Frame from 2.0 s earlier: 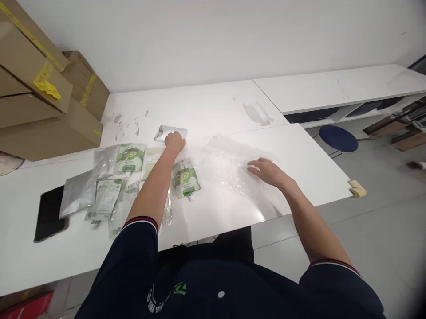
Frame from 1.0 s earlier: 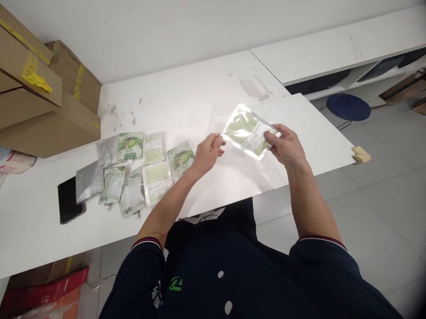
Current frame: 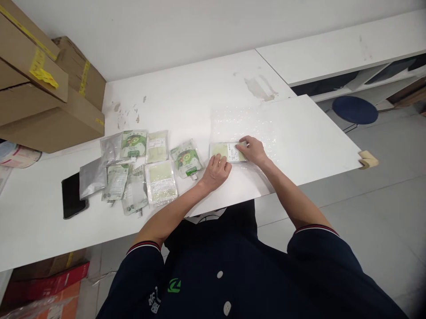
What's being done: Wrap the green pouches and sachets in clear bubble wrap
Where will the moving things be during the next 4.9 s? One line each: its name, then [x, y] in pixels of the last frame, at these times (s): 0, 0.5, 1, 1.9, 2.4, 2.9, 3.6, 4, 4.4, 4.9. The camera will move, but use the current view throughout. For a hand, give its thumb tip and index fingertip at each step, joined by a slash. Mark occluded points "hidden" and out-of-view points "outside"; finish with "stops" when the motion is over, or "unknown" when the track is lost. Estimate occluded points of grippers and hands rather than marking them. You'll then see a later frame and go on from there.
pale green sachet with silver back: [228, 152] [239, 147] [233, 148] [236, 170] [237, 151] [234, 172] [238, 171] [237, 170] [228, 169] [229, 166]
clear bubble wrap sheet: [242, 137] [247, 132] [246, 139] [250, 161] [255, 149] [242, 156] [240, 157] [236, 156] [227, 164] [228, 167]
left hand: [224, 165]/[226, 167] [226, 144]/[230, 146] [217, 163]/[226, 152] [223, 176]/[226, 165] [221, 156]/[219, 142] [237, 156]/[241, 146] [241, 164]/[236, 152] [239, 161]/[233, 149] [230, 156]/[226, 133] [225, 170]/[225, 159]
right hand: [237, 145]/[239, 141] [247, 151]/[244, 155] [241, 144]/[242, 143] [257, 178]/[243, 171] [245, 146]/[242, 141] [243, 161]/[233, 162] [256, 146]/[258, 140] [241, 149]/[240, 140] [236, 160]/[234, 138] [241, 168]/[232, 166]

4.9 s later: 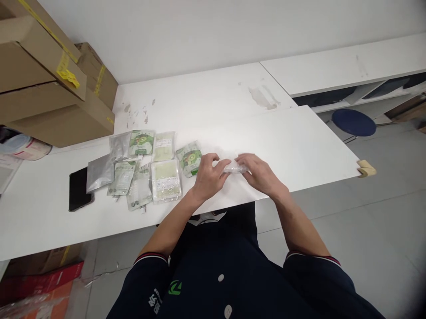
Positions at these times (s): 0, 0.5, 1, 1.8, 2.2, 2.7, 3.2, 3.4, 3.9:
pale green sachet with silver back: [233, 167] [233, 181] [221, 161] [157, 84] [186, 140] stops
clear bubble wrap sheet: [233, 167] [232, 180] [218, 160] [174, 112] [118, 45] [254, 148] stops
pale green sachet with silver back: [164, 146] [164, 146] [164, 146] [164, 146] [164, 146] [168, 149] [162, 138] [161, 132] [170, 143]
clear bubble wrap sheet: hidden hidden hidden hidden hidden [167, 149] [161, 135] [156, 127] [186, 92]
left hand: [229, 169]/[230, 159] [224, 188]/[231, 188] [181, 146]/[182, 144] [155, 92]/[148, 99] [125, 84]/[121, 79] [177, 144]/[169, 132] [169, 138]/[156, 115] [158, 142]/[148, 126] [160, 160]/[157, 163]
right hand: [245, 168]/[236, 166] [241, 181]/[237, 168] [225, 154]/[222, 150] [184, 90]/[186, 73] [192, 13]/outside [235, 152]/[231, 144] [165, 126]/[166, 116] [157, 108]/[162, 112] [193, 92]/[188, 96]

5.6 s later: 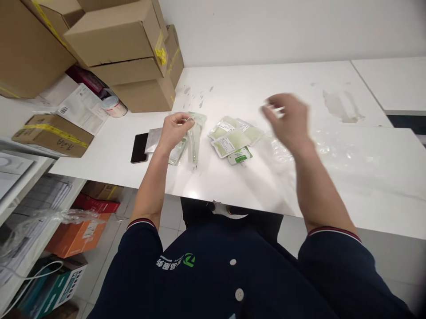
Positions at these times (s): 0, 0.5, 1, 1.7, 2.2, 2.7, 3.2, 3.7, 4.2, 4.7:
green and white spout pouch: [194, 144] [206, 162] stops
green and white spout pouch: [177, 152] [174, 149] [176, 136] [184, 146] stops
green and white spout pouch: [193, 123] [193, 123] [193, 123] [193, 123] [193, 123] [188, 112] [189, 124] [189, 138] stops
pale green sachet with silver back: [176, 122] [176, 122] [176, 122] [176, 122] [176, 122] [178, 121] [180, 120] [181, 119] [199, 102] [197, 119]
clear bubble wrap sheet: [194, 144] [227, 114] [262, 144] hidden hidden hidden hidden hidden hidden hidden
clear bubble wrap sheet: hidden [175, 149] [177, 136] [217, 116] [306, 130] hidden hidden hidden hidden hidden
clear bubble wrap sheet: hidden hidden hidden hidden hidden [189, 113] [189, 121] [212, 118] hidden hidden
clear bubble wrap sheet: hidden hidden hidden hidden hidden hidden hidden [179, 118] [203, 114] [229, 78]
left hand: [193, 122]/[192, 122] [177, 128]/[177, 130] [178, 134]/[179, 140] [172, 126]/[176, 128] [184, 136]/[185, 132] [181, 100]/[182, 102] [187, 93]/[183, 99] [174, 116]/[175, 119] [186, 79]/[185, 85] [166, 153]/[160, 141]
right hand: [263, 107]/[263, 102] [235, 77]/[232, 77] [228, 108]/[223, 115] [232, 73]/[228, 81] [329, 98]/[320, 104] [222, 103]/[223, 97] [198, 112]/[197, 93] [215, 97]/[215, 95] [188, 84]/[197, 92] [229, 48]/[229, 68]

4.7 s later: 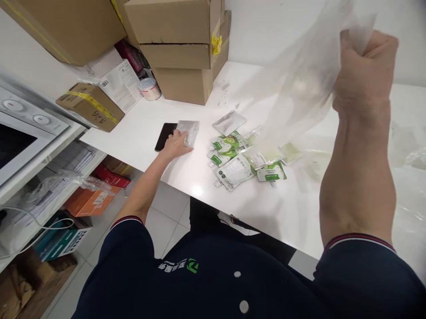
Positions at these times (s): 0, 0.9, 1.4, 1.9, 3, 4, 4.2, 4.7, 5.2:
green and white spout pouch: [235, 172] [235, 172] [235, 172] [240, 174] [299, 162] stops
green and white spout pouch: [220, 158] [220, 158] [220, 158] [226, 157] [277, 151] [272, 153] stops
pale green sachet with silver back: [188, 133] [198, 102] [234, 118] [270, 135] stops
clear bubble wrap sheet: [188, 133] [218, 145] [286, 162] [357, 179] [386, 180] [370, 179] outside [265, 105] [216, 131]
left hand: [191, 149]/[188, 134] [200, 82]/[189, 104] [213, 39]/[219, 78] [231, 176]/[229, 146] [275, 171]/[270, 155] [305, 170]/[296, 175] [306, 157]/[298, 158] [226, 121]/[227, 127] [213, 174]/[219, 174]
right hand: [324, 46]/[309, 71] [231, 122]/[224, 122] unknown

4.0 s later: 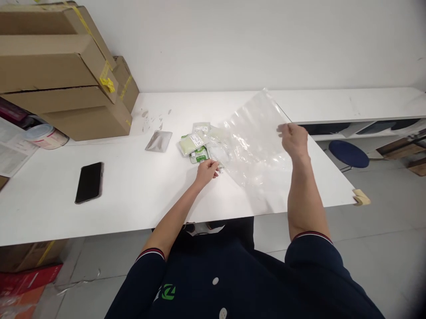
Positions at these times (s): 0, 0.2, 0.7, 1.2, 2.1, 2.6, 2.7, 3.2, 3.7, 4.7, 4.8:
pale green sachet with silver back: [158, 141] [158, 141] hidden hidden [159, 140] [160, 166] [163, 184] [164, 189] [162, 188] [164, 178] [166, 185]
clear bubble wrap sheet: [253, 151] [255, 120] [169, 126] [139, 158] [131, 175] [143, 178] [147, 177] [147, 176] [147, 174] [154, 171] [153, 178]
left hand: [220, 160]/[218, 166] [210, 152]/[211, 154] [137, 148]/[144, 152] [153, 197]/[160, 195] [148, 210]/[151, 209] [153, 214]/[155, 212] [154, 214]/[154, 212] [153, 212]/[157, 210] [140, 197]/[143, 197] [150, 189]/[159, 178] [147, 193]/[157, 185]

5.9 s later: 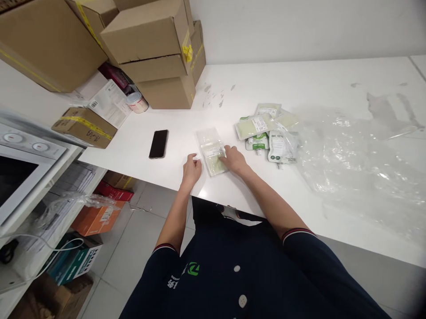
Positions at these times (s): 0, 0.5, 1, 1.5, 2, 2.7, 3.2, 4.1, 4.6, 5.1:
pale green sachet with silver back: [214, 158] [217, 163] [214, 165] [200, 159] [185, 147] stops
pale green sachet with silver back: [253, 126] [253, 126] [253, 126] [253, 126] [253, 126] [253, 126] [253, 126] [253, 126] [250, 125] [246, 148]
clear bubble wrap sheet: [212, 152] [216, 155] [214, 160] [200, 159] [185, 147] stops
clear bubble wrap sheet: hidden hidden hidden hidden [346, 152] [339, 153] [245, 133] [230, 134] [224, 128] [221, 149]
left hand: [199, 161]/[197, 154] [215, 146]/[214, 142] [216, 152]/[210, 137] [196, 150]/[191, 148] [181, 143]/[179, 138] [215, 155]/[217, 148] [220, 149]/[229, 145] [217, 163]/[206, 156] [235, 157]/[232, 146] [207, 181]/[213, 180]
right hand: [221, 157]/[225, 152] [223, 151]/[225, 141] [222, 149]/[219, 140] [206, 140]/[204, 140] [254, 141]/[255, 137] [345, 163]/[347, 162] [275, 131]/[266, 140] [249, 151]/[255, 155] [260, 119]/[265, 123] [263, 146]/[266, 150]

